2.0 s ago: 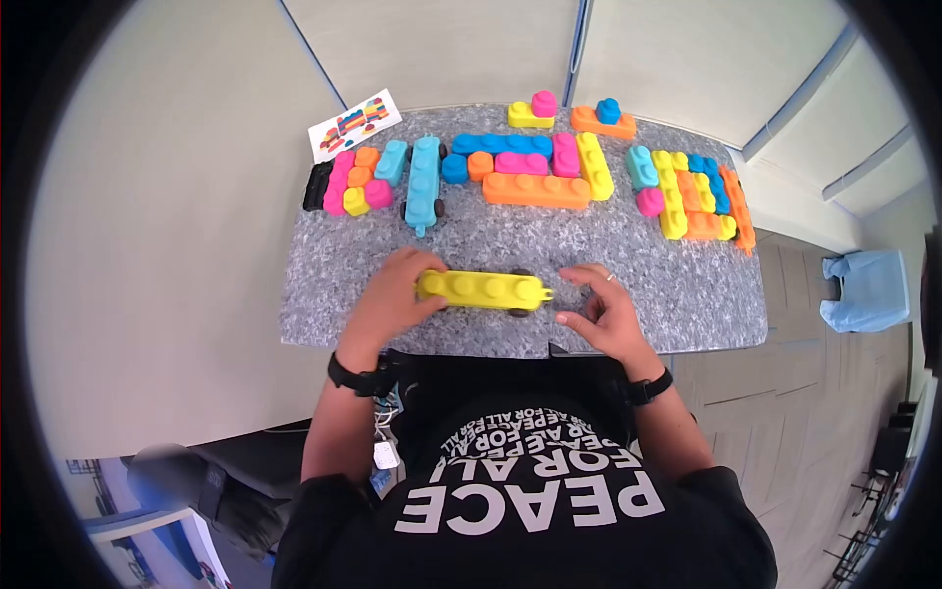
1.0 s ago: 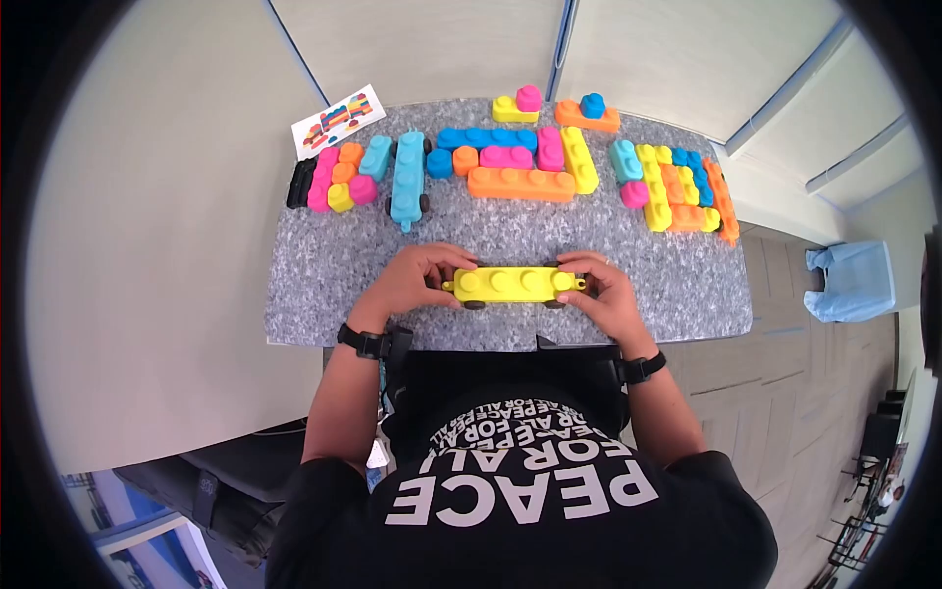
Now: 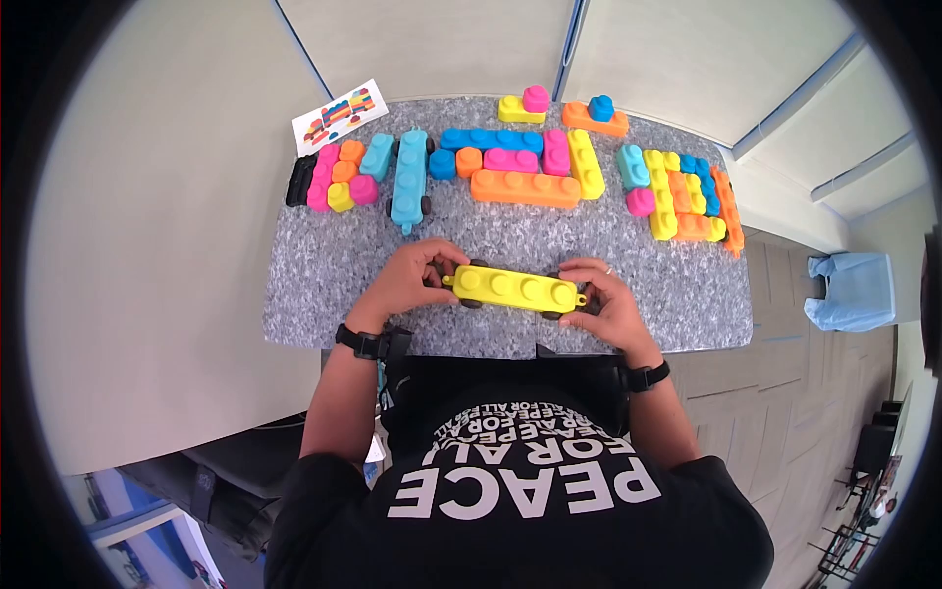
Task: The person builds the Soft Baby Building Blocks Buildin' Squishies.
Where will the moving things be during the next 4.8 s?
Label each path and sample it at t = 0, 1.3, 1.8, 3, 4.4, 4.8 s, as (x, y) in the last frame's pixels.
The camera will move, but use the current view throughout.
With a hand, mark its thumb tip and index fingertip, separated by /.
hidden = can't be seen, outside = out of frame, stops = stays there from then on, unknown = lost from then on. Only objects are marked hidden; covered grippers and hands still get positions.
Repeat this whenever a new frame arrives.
pink three-stud block: (322, 177) (322, 169) (317, 158) (538, 284) stops
left hand: (454, 305)/(464, 266) (319, 196)/(314, 180) (309, 185)/(305, 169) (503, 303)/(510, 262) (503, 308)/(509, 270) (509, 311)/(509, 266)
right hand: (559, 325)/(562, 279) (568, 305)/(565, 279) (565, 307)/(566, 276) (552, 302)/(553, 273) (542, 316)/(545, 273) (556, 299)/(558, 269)

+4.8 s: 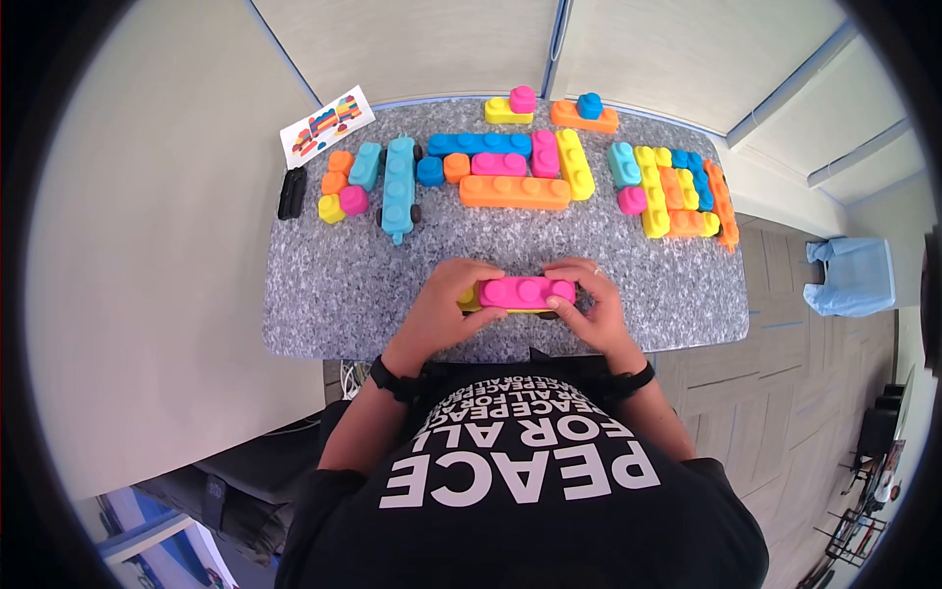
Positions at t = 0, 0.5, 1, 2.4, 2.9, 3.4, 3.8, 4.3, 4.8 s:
pink single-stud block: (353, 199) (353, 199) (354, 201) (475, 292) stops
yellow single-stud block: (331, 208) (331, 208) (331, 208) (331, 208) (331, 208) (358, 210) (502, 288) stops
left hand: (501, 318)/(500, 274) (360, 210)/(352, 181) (346, 208)/(351, 188) (478, 312)/(492, 274) (341, 214)/(328, 182) (368, 226)/(353, 196) (503, 313)/(516, 268) stops
right hand: (547, 305)/(549, 274) (589, 288)/(587, 262) (588, 294)/(587, 270) (547, 309)/(546, 279) (589, 287)/(592, 252) (568, 298)/(568, 267) (560, 298)/(556, 277) stops

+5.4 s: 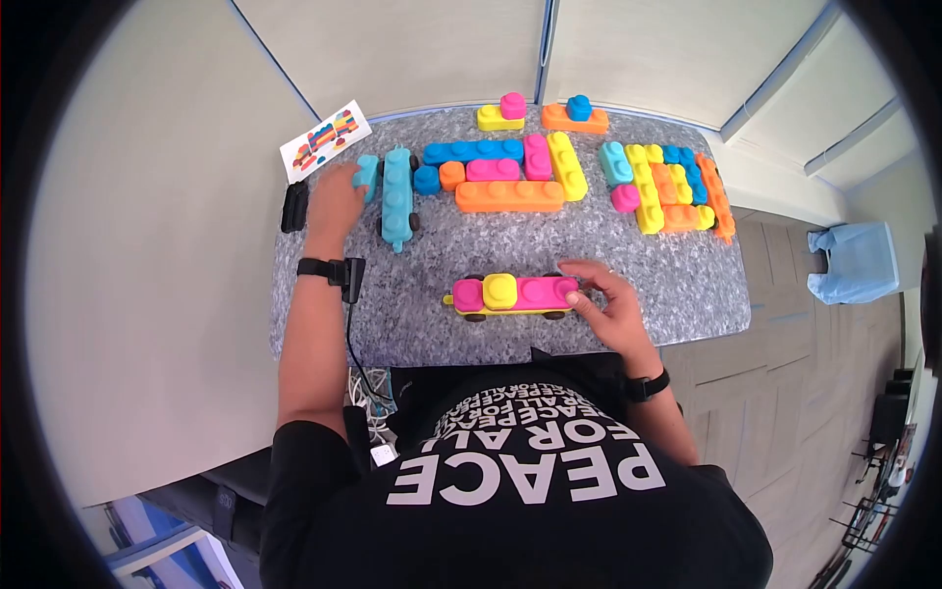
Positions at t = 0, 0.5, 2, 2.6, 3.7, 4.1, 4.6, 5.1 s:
light blue two-stud block: (367, 177) (379, 151) (552, 289) stops
orange single-stud block: (335, 196) (335, 196) (335, 196) (335, 196) (344, 178) (347, 172) (538, 279) (537, 282)
orange single-stud block: (340, 175) (340, 175) (340, 175) (340, 175) (349, 179) (345, 153) (577, 273) (584, 274)
left hand: (362, 187)/(357, 169) (367, 170)/(368, 150) (517, 315)/(519, 275) (531, 310)/(529, 273) (353, 195)/(355, 170) (352, 183)/(357, 150) (537, 309)/(577, 306) (542, 310)/(555, 262)
right hand: (565, 298)/(564, 270) (574, 287)/(578, 249) (542, 306)/(540, 275) (537, 314)/(540, 276) (586, 293)/(578, 255) (589, 286)/(588, 253) (556, 305)/(568, 228) (570, 300)/(579, 254)

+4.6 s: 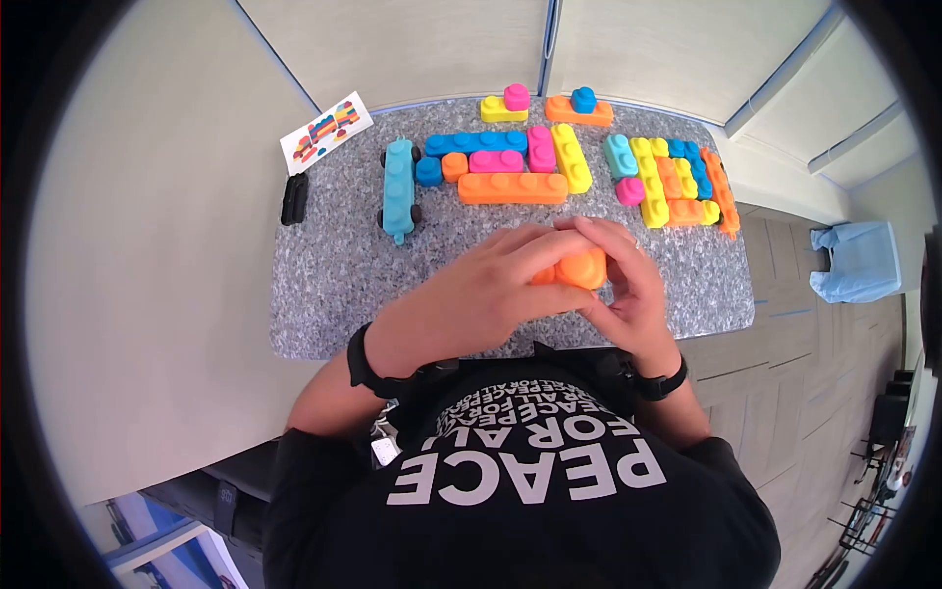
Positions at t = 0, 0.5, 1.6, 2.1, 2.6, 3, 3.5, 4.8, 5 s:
yellow wheeled train base: (517, 304) (517, 304) (560, 305) (561, 307) (555, 306) (513, 306) (462, 306) (371, 304) (372, 305)
yellow single-stud block: (510, 286) (510, 286) (517, 281) (517, 284) (511, 284) (501, 284) (420, 291) hidden hidden
light blue two-stud block: (561, 285) (561, 285) (566, 294) (564, 297) (559, 296) (517, 297) (463, 299) (360, 292) (362, 293)
orange single-stud block: (543, 272) (541, 277) (546, 274) (545, 279) (540, 277) (528, 278) (442, 280) hidden hidden
orange single-stud block: (583, 267) (589, 267) (584, 273) (582, 278) (576, 276) (566, 276) (479, 279) (341, 288) (343, 288)
light blue wheeled train base: (397, 188) (397, 188) (397, 188) (397, 188) (397, 188) (397, 188) (397, 188) (398, 247) (409, 294)
left hand: (541, 303)/(582, 300) (546, 304)/(560, 255) (554, 303)/(560, 256) (550, 306)/(560, 258) (547, 305)/(555, 255) (536, 305)/(543, 255) (461, 311)/(458, 254) (348, 309)/(346, 274) (348, 311)/(348, 276)
right hand: (561, 299)/(573, 220) (574, 294)/(584, 247) (575, 289)/(570, 255) (571, 295)/(568, 257) (564, 300)/(569, 250) (547, 303)/(555, 254) (563, 276)/(571, 226) (432, 290)/(407, 268) (430, 302)/(398, 295)

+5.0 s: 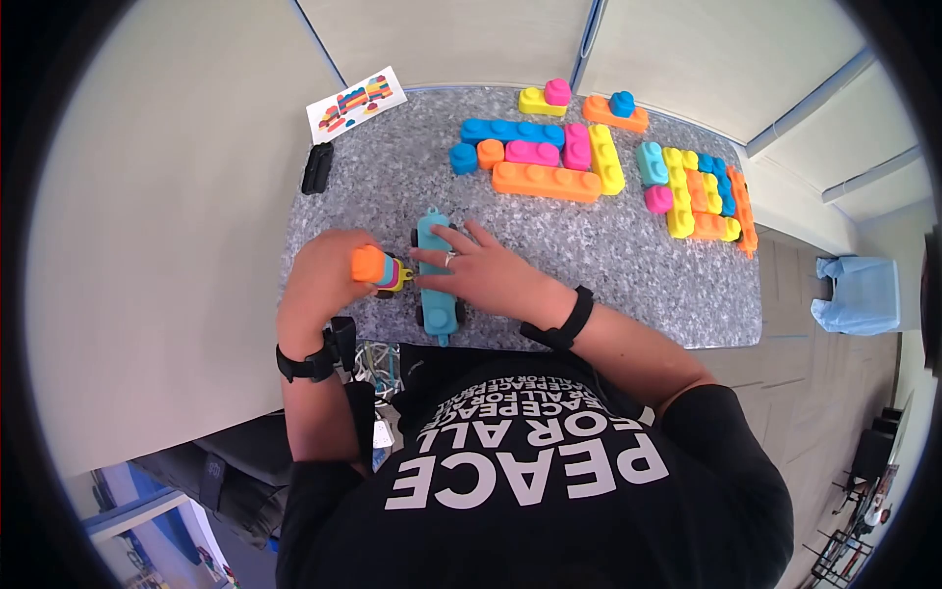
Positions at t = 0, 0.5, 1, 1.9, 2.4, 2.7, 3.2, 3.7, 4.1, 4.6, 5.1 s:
yellow wheeled train base: (391, 284) (413, 280) (484, 286) (472, 267) (466, 266) (458, 267) (453, 267) (452, 267) (453, 267) (457, 274) (405, 269)
pink three-stud block: (395, 274) (413, 272) hidden hidden (464, 262) hidden hidden hidden hidden hidden (415, 263)
pink single-stud block: hidden hidden (375, 260) (362, 263) (350, 267) (343, 269) (341, 268) (341, 267) (341, 268) (346, 264) (351, 260)
light blue two-stud block: (387, 271) (406, 270) (481, 278) (468, 261) (460, 255) (452, 257) (448, 256) (447, 257) (449, 257) (453, 265) (424, 254)
orange single-stud block: (368, 264) (387, 264) (468, 271) (452, 249) (445, 243) (435, 246) (432, 246) (431, 247) (431, 247) (437, 255) (434, 230)
light blue wheeled train base: (436, 277) (539, 283) (567, 287) (550, 262) (537, 265) (537, 265) (537, 265) (537, 265) (537, 265) (536, 284) (538, 278)
orange four-stud block: (546, 181) (546, 181) (546, 181) (546, 181) (546, 181) (544, 184) (535, 237) (528, 255) stops
left hand: (369, 288)/(373, 252) (389, 282)/(392, 252) (453, 289)/(463, 253) (449, 280)/(449, 242) (445, 272)/(440, 236) (437, 273)/(431, 236) (436, 271)/(429, 239) (436, 272)/(429, 240) (436, 271)/(429, 237) (434, 272)/(439, 218) (520, 282)/(506, 219)
right hand: (454, 287)/(422, 276) (560, 308)/(543, 268) (574, 314)/(565, 272) (561, 292)/(559, 246) (562, 251)/(564, 209) (565, 210)/(567, 171) (560, 258)/(545, 222) (554, 293)/(533, 242) (547, 298)/(533, 246) (561, 284)/(549, 243) (554, 281)/(552, 240)

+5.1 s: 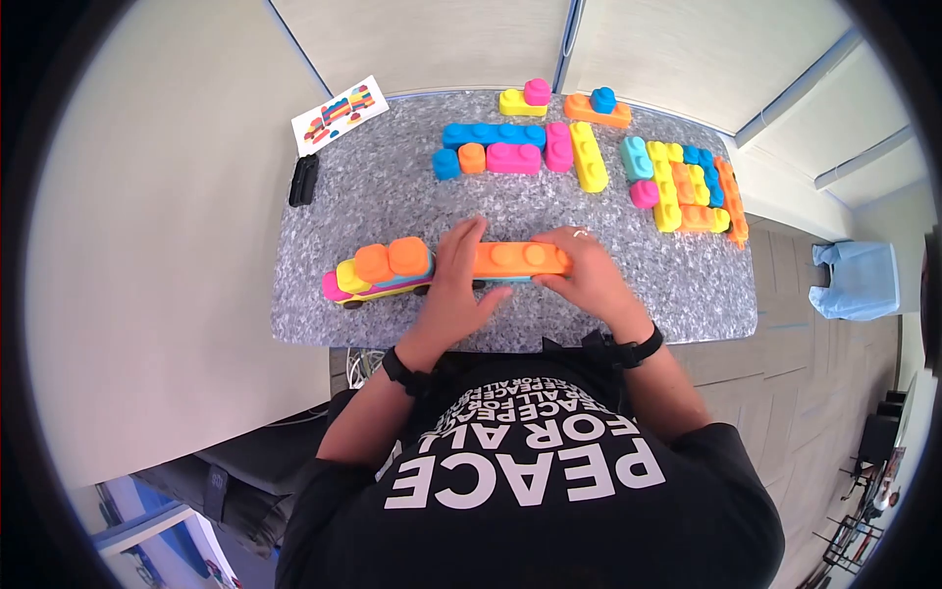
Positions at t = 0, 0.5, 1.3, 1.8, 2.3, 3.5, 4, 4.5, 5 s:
light blue wheeled train base: (515, 280) (512, 262) (506, 259) (513, 258) (511, 258) (516, 262) (510, 261) (512, 259) (503, 257)
yellow three-stud block: (587, 156) (587, 156) (593, 181) (539, 218) (529, 230) (537, 234) (536, 234) (537, 233) (529, 239)
dark blue single-stud block: (446, 163) (446, 163) (446, 163) (446, 163) (446, 163) (446, 163) (446, 163) (444, 164) (472, 216)
left hand: (505, 284)/(487, 222) (491, 261)/(475, 212) (477, 263)/(468, 213) (479, 261)/(462, 207) (483, 264)/(465, 208) (496, 265)/(462, 207) (495, 266)/(459, 207) (495, 266)/(453, 207) (493, 264)/(438, 206)
right hand: (539, 282)/(535, 241) (536, 264)/(536, 223) (597, 204)/(610, 188) (578, 243)/(545, 201) (550, 260)/(531, 216) (562, 161)/(555, 127) (598, 94)/(591, 75) (453, 167)/(432, 152) (478, 213)/(466, 192)

